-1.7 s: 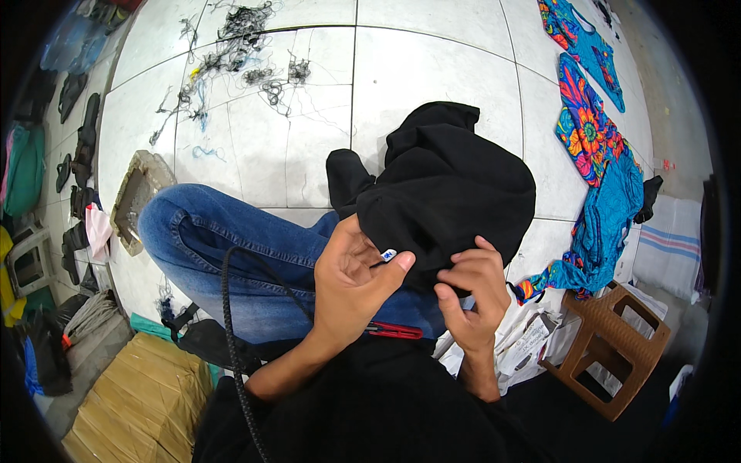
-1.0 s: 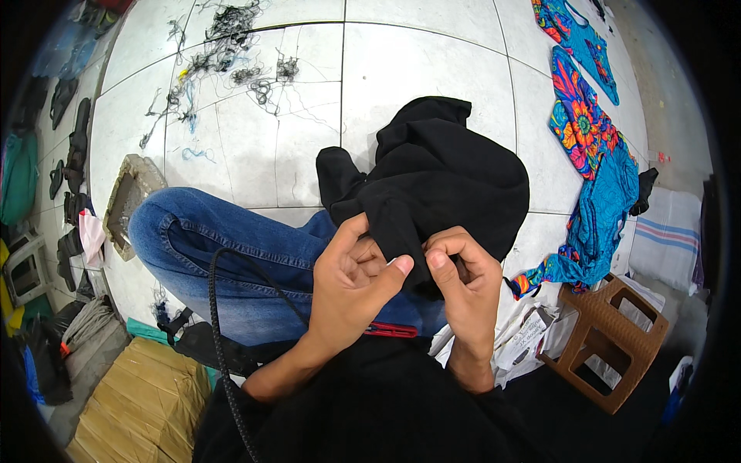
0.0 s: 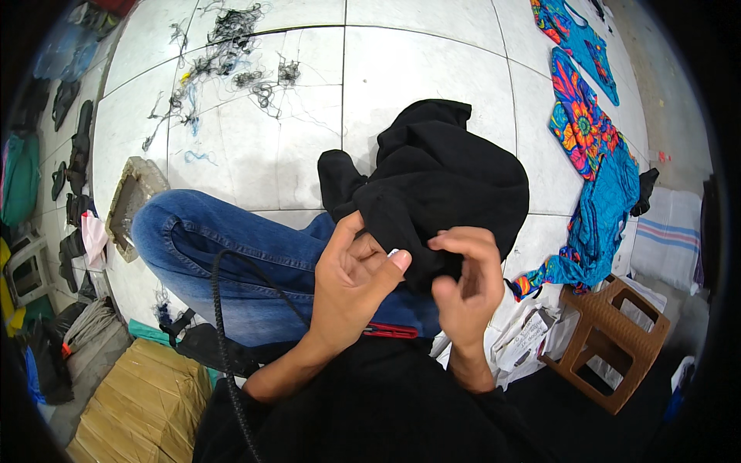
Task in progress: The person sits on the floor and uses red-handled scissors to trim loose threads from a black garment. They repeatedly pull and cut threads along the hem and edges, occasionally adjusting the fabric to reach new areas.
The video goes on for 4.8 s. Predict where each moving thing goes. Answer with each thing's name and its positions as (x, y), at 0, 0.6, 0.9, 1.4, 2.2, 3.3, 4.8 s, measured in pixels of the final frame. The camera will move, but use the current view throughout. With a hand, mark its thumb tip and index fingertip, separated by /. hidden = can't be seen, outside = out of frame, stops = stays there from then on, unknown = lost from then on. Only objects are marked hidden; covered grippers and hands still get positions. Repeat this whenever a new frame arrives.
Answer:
black garment: (445, 185) (452, 185) (458, 192) (446, 193) (437, 185) (435, 188) (438, 169)
left hand: (399, 253)/(384, 207) (440, 287)/(441, 221) (442, 270)/(435, 255) (404, 215)/(396, 254) (423, 284)/(412, 256) (415, 254)/(390, 281) (419, 274)/(409, 216)
right hand: (416, 282)/(442, 249) (473, 285)/(473, 267) (514, 258)/(511, 246) (495, 227)/(500, 215) (487, 219)/(492, 206) (471, 212)/(469, 201) (481, 212)/(478, 204)

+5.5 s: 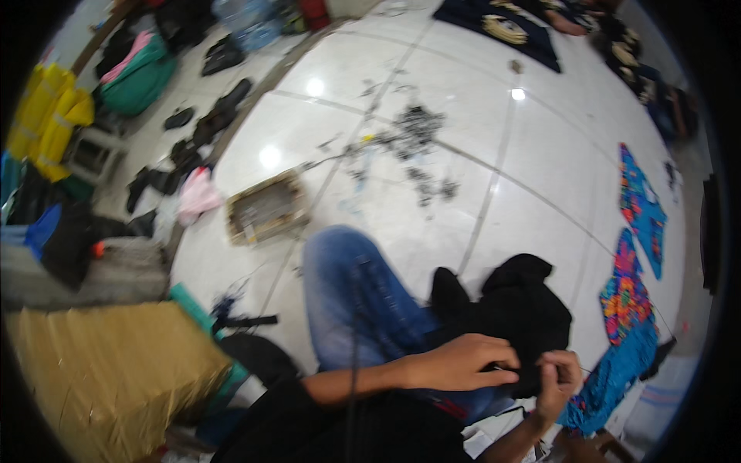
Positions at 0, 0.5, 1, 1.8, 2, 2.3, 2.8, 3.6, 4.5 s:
black garment: (519, 315) (537, 330) (541, 317) (544, 321) (537, 321) (534, 326) (521, 333) stops
left hand: (509, 377)/(512, 364) (493, 377)/(486, 369) (481, 358)/(472, 351) (492, 367)/(476, 357) (488, 371)/(482, 352) (485, 377)/(507, 343) (453, 361)/(464, 358) (457, 360)/(472, 353) (467, 379)/(490, 372)
right hand: (541, 363)/(542, 359) (537, 364)/(540, 356) (528, 340)/(530, 330) (533, 348)/(535, 339) (543, 344)/(548, 335) (555, 354)/(564, 343) (516, 396)/(526, 394) (470, 380)/(483, 370) (493, 395)/(498, 392)

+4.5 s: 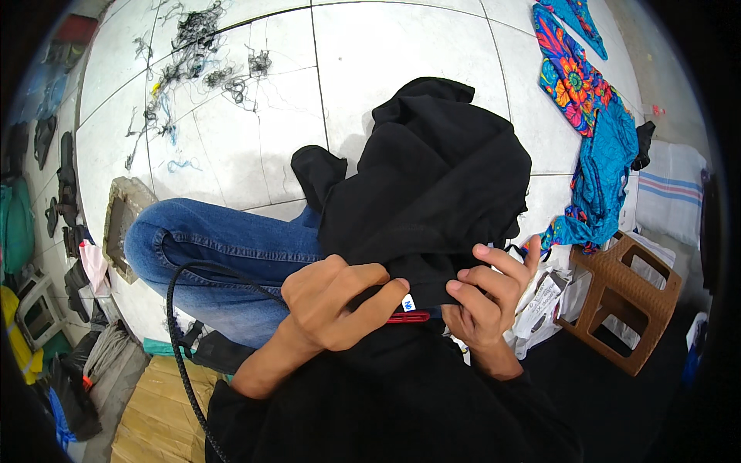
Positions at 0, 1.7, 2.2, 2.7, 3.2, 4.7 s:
black garment: (431, 185) (432, 176) (431, 175) (436, 178) (448, 180) (444, 164)
left hand: (384, 291)/(404, 275) (381, 278)/(376, 282) (361, 262)/(364, 265) (348, 249)/(349, 244) (380, 254)/(381, 253) (402, 244)/(395, 241)
right hand: (442, 288)/(442, 288) (398, 268)/(414, 267) (406, 262)/(421, 257) (433, 271)/(437, 240) (508, 268)/(531, 276) (508, 218)/(494, 223)

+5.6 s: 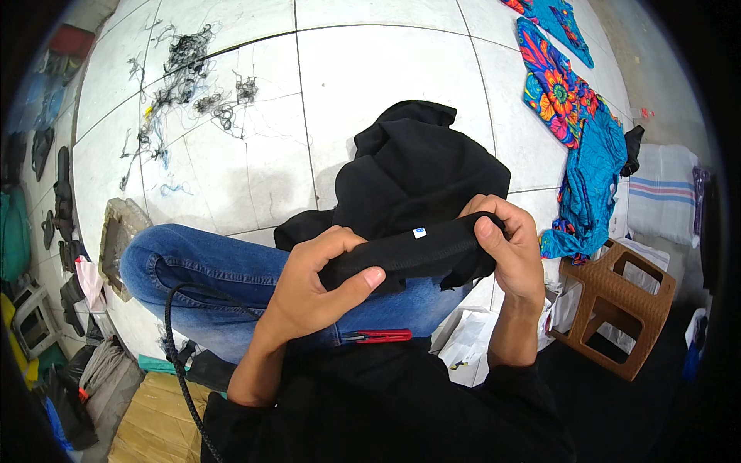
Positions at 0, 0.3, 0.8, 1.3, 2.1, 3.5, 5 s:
black garment: (417, 191) (417, 192) (416, 194) (412, 190) (402, 202) (417, 204) (421, 196)
left hand: (379, 275)/(370, 264) (378, 272)/(372, 264) (363, 250)/(371, 259) (361, 254)/(370, 264) (351, 217)/(381, 229) (355, 280)/(359, 279) (361, 286)/(353, 273)
right hand: (474, 222)/(469, 234) (467, 217)/(465, 229) (468, 204)/(464, 217) (470, 209)/(464, 224) (434, 232)/(446, 201) (460, 270)/(473, 262) (453, 256)/(450, 236)

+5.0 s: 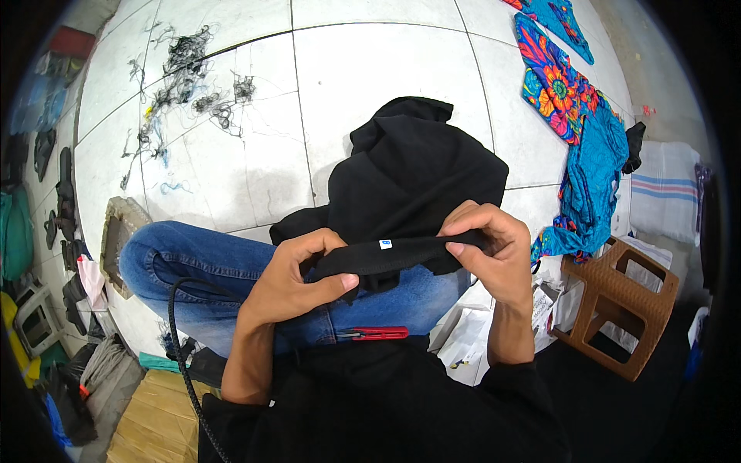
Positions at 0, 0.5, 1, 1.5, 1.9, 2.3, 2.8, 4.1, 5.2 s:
red-handled thread scissors: (376, 333) (376, 333) (376, 333) (376, 333) (376, 333) (376, 333) (376, 333) (376, 333) (404, 339)
left hand: (355, 281)/(347, 269) (355, 295)/(347, 275) (362, 298)/(351, 278) (369, 307)/(357, 283) (365, 304)/(357, 280) (368, 301)/(358, 279) (365, 298)/(358, 277) (364, 265)/(355, 241) (401, 300)/(395, 265)
right hand: (448, 251)/(444, 231) (450, 252)/(452, 211) (454, 253)/(459, 212) (459, 244)/(466, 204) (458, 236)/(464, 198) (457, 235)/(463, 197) (456, 235)/(463, 198) (453, 244)/(461, 187) (415, 344)/(407, 324)

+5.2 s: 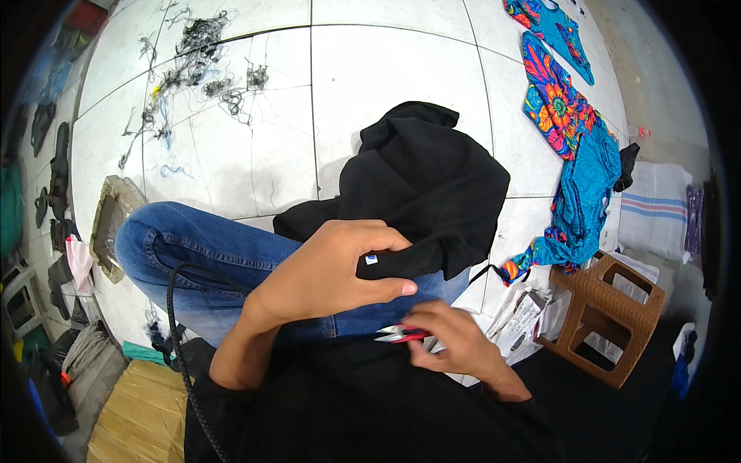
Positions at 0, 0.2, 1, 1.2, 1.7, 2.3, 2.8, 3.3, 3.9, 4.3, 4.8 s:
red-handled thread scissors: (405, 335) (484, 305) (490, 206) (489, 204) (505, 206) (508, 306) (511, 311) (515, 315) (517, 309) (505, 244) (467, 289)
left hand: (409, 292)/(403, 258) (405, 292)/(403, 263) (403, 291)/(389, 249) (401, 279)/(391, 252) (375, 251)/(382, 253) (344, 267)/(338, 278) (343, 281)/(343, 277) (405, 296)/(411, 274) (432, 304)/(440, 283) (420, 293)/(408, 267) (418, 292)/(409, 270)
right hand: (414, 341)/(408, 320) (448, 312)/(470, 274) (450, 194)/(449, 194) (450, 193)/(449, 194) (472, 193)/(469, 192) (466, 291)/(482, 284) (484, 280)/(505, 283) (483, 283)/(510, 288) (490, 275)/(510, 272) (474, 245)/(501, 211) (445, 293)/(472, 264)

